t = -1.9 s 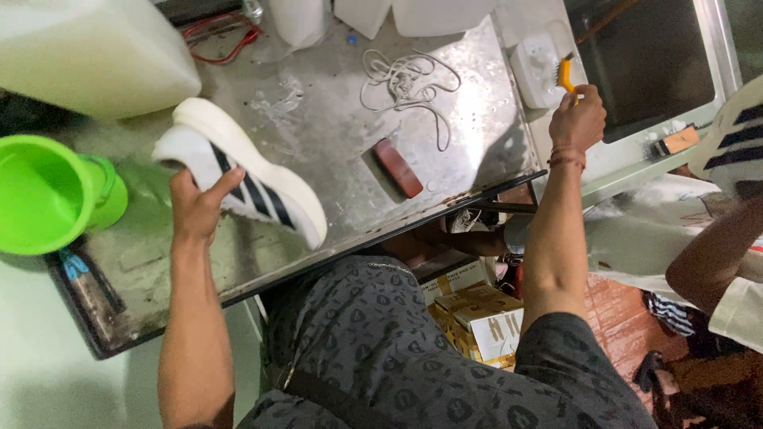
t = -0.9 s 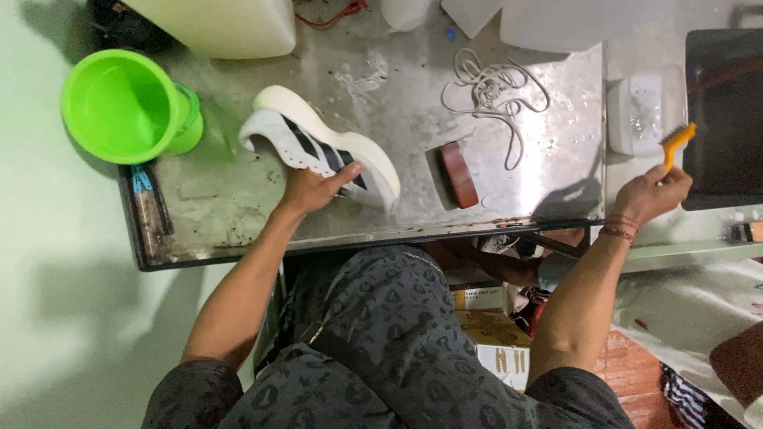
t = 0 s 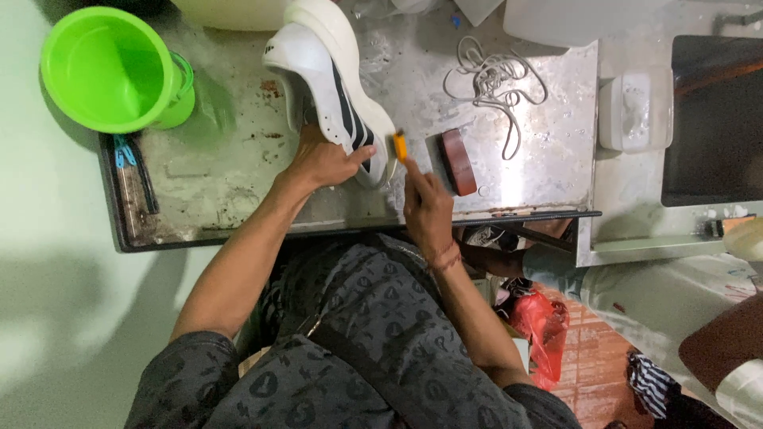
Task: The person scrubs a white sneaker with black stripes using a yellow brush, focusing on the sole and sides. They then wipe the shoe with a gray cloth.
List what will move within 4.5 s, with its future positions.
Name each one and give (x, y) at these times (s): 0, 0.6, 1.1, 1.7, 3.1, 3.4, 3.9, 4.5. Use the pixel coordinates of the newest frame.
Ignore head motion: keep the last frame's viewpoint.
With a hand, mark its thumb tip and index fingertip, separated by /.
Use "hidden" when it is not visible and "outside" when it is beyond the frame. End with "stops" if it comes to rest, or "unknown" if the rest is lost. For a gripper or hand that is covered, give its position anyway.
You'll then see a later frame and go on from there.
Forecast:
white sneaker with black stripes: (333, 93) (318, 85) (308, 93) (306, 93) (302, 90) (303, 90) (302, 94) (300, 96)
yellow brush: (402, 151) (396, 174) (395, 158) (391, 145) (388, 170) (391, 163) (389, 138) (388, 164)
left hand: (383, 136)/(363, 134) (349, 128)/(345, 100) (341, 128)/(340, 103) (349, 138)/(347, 114) (336, 125)/(336, 100) (336, 127)/(338, 103) (335, 135)/(339, 117) (335, 142)/(337, 116)
right hand: (411, 178)/(406, 160) (405, 203)/(399, 184) (404, 189)/(399, 169) (399, 177)/(393, 155) (396, 202)/(392, 182) (397, 195)/(393, 174) (397, 166)/(392, 150) (399, 185)/(393, 169)

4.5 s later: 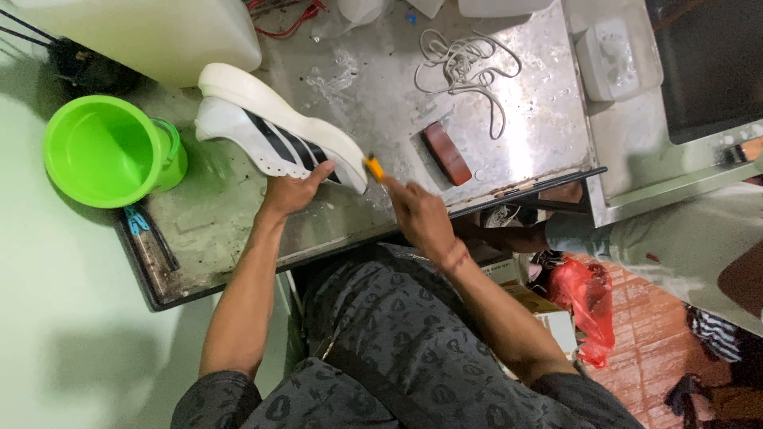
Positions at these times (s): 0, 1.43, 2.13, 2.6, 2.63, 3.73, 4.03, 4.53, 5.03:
white sneaker with black stripes: (279, 129) (293, 129) (290, 136) (289, 138) (289, 136) (310, 120) (316, 113) (308, 106) (310, 112)
yellow brush: (377, 170) (361, 137) (357, 147) (380, 173) (383, 173) (368, 152) (375, 150) (365, 149) (366, 139)
left hand: (323, 162)/(318, 137) (331, 167)/(335, 147) (341, 176)/(334, 150) (337, 178)/(332, 153) (338, 178)/(333, 154) (369, 160)/(355, 148) (367, 160)/(347, 163) (372, 145)/(351, 156) (366, 169)/(339, 177)
right hand: (392, 189)/(382, 174) (383, 162)/(369, 148) (379, 170)/(361, 151) (401, 191)/(384, 172) (406, 197)/(388, 178) (393, 181)/(374, 160) (396, 180)/(378, 157) (391, 178)/(372, 156) (387, 168)/(370, 146)

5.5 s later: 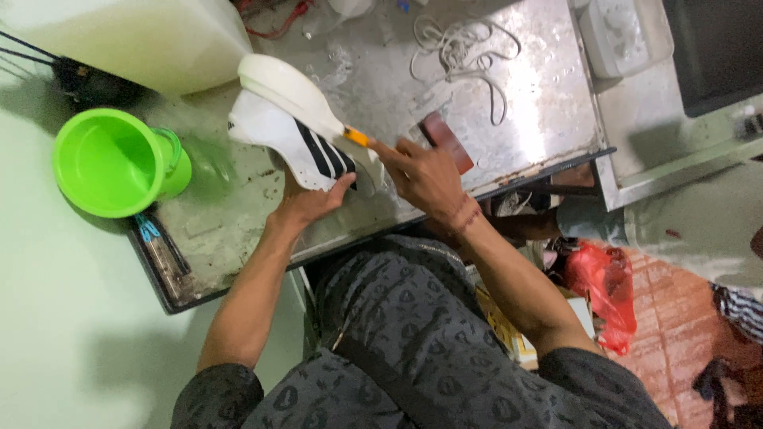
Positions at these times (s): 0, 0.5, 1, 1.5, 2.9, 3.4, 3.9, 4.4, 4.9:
white sneaker with black stripes: (300, 125) (299, 127) (290, 133) (284, 134) (280, 130) (282, 127) (292, 135) (311, 154) (309, 146)
yellow brush: (359, 138) (369, 144) (357, 137) (379, 155) (390, 160) (385, 151) (400, 162) (408, 168) (407, 173)
left hand: (354, 160)/(344, 136) (350, 162)/(344, 134) (343, 167)/(342, 141) (337, 168)/(332, 142) (346, 150)/(330, 128) (341, 152)/(333, 128) (355, 171)/(346, 137) (341, 154)/(320, 121) (304, 138)/(309, 139)
right hand: (385, 156)/(372, 146) (392, 164)/(378, 151) (377, 161)/(365, 149) (400, 180)/(383, 163) (404, 186)/(394, 166) (400, 180)/(391, 161) (421, 185)/(408, 169) (428, 197)/(417, 175) (429, 201)/(417, 182)

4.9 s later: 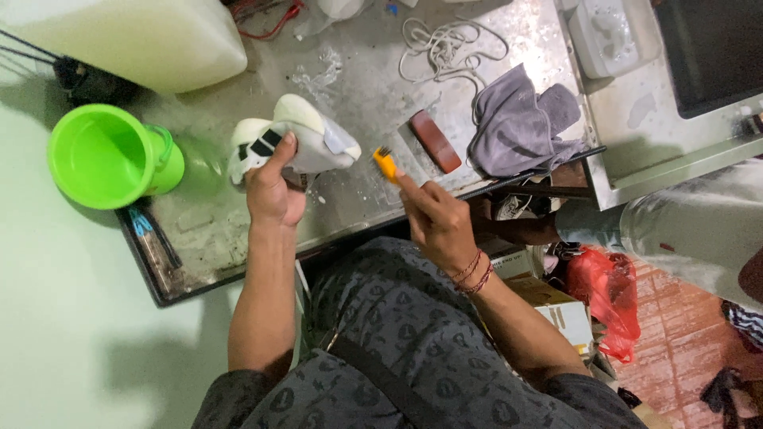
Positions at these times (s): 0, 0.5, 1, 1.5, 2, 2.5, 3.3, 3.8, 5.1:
white sneaker with black stripes: (293, 141) (300, 150) (306, 156) (276, 154) (211, 172) (217, 174) (192, 188) (171, 199) (236, 138)
yellow brush: (387, 167) (369, 169) (371, 182) (396, 176) (398, 168) (395, 165) (385, 176) (383, 186) (366, 158)
left hand: (287, 133)/(294, 134) (297, 145)/(302, 138) (299, 151)/(310, 149) (309, 161)/(284, 124) (313, 172)/(295, 146) (320, 185)/(299, 154) (326, 193)/(293, 155) (310, 208)/(301, 185) (329, 214)/(317, 178)
right hand: (410, 195)/(397, 175) (401, 191)/(380, 175) (404, 198)/(380, 185) (424, 195)/(402, 180) (422, 196)/(408, 173) (420, 191)/(403, 168) (415, 199)/(396, 179) (416, 203)/(392, 191) (399, 183)/(377, 166)

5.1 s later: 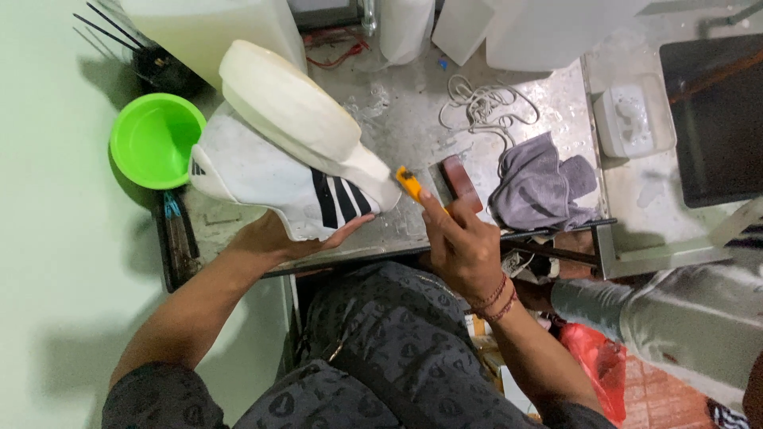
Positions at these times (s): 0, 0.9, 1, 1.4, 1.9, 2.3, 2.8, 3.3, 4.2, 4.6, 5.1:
white sneaker with black stripes: (292, 145) (327, 163) (326, 158) (326, 154) (332, 146) (333, 145) (349, 145) (353, 164) (346, 156) (350, 158) (339, 171)
yellow brush: (410, 185) (382, 127) (377, 138) (390, 160) (379, 165) (379, 154) (377, 178) (388, 160) (368, 201) (385, 171) (390, 163)
left hand: (358, 231)/(355, 195) (361, 257)/(370, 222) (359, 254)/(370, 216) (351, 210)/(340, 154) (354, 204)/(345, 152) (348, 204)/(343, 156) (348, 187)/(341, 173) (354, 196)/(335, 193) (344, 187)/(321, 192) (348, 190)/(347, 184) (336, 199)/(337, 186)
right hand: (434, 212)/(420, 193) (411, 157)/(393, 133) (407, 163)/(388, 143) (409, 189)/(397, 164) (404, 193)/(386, 173) (404, 181)/(383, 161) (413, 196)/(393, 189) (421, 183)/(398, 168) (399, 209)/(380, 204) (413, 187)/(398, 181) (415, 170)/(398, 160)

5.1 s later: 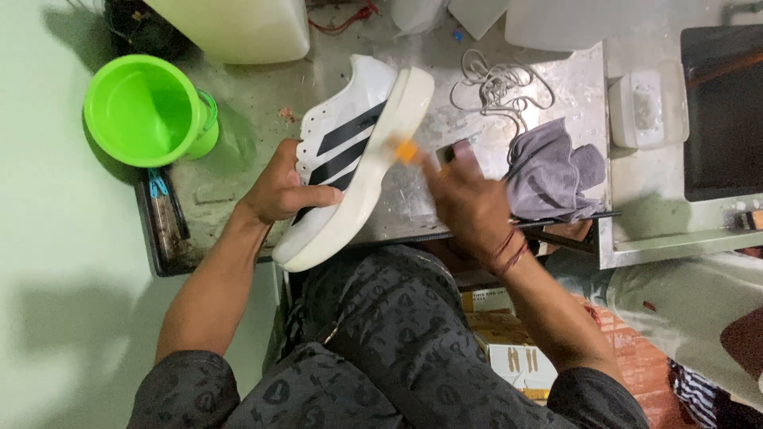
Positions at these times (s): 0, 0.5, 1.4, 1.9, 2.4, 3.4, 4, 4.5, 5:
white sneaker with black stripes: (352, 158) (355, 152) (366, 156) (333, 143) (337, 136) (349, 142) (335, 128) (337, 123) (338, 122)
yellow brush: (407, 151) (461, 100) (425, 78) (439, 100) (409, 152) (417, 136) (405, 136) (402, 128) (408, 127)
left hand: (347, 190)/(349, 175) (345, 188)/(345, 177) (361, 216)/(367, 189) (339, 138)/(326, 139) (337, 132)/(326, 140) (354, 159)/(345, 166) (339, 146)/(334, 150) (343, 142)/(337, 141) (345, 140)/(338, 142)
right hand: (433, 160)/(416, 149) (466, 134)/(463, 121) (392, 136)/(419, 109) (428, 123)/(430, 127) (420, 181)/(417, 153) (429, 167)/(428, 141) (412, 166)/(410, 146) (412, 160)/(411, 138) (414, 158)/(412, 139)

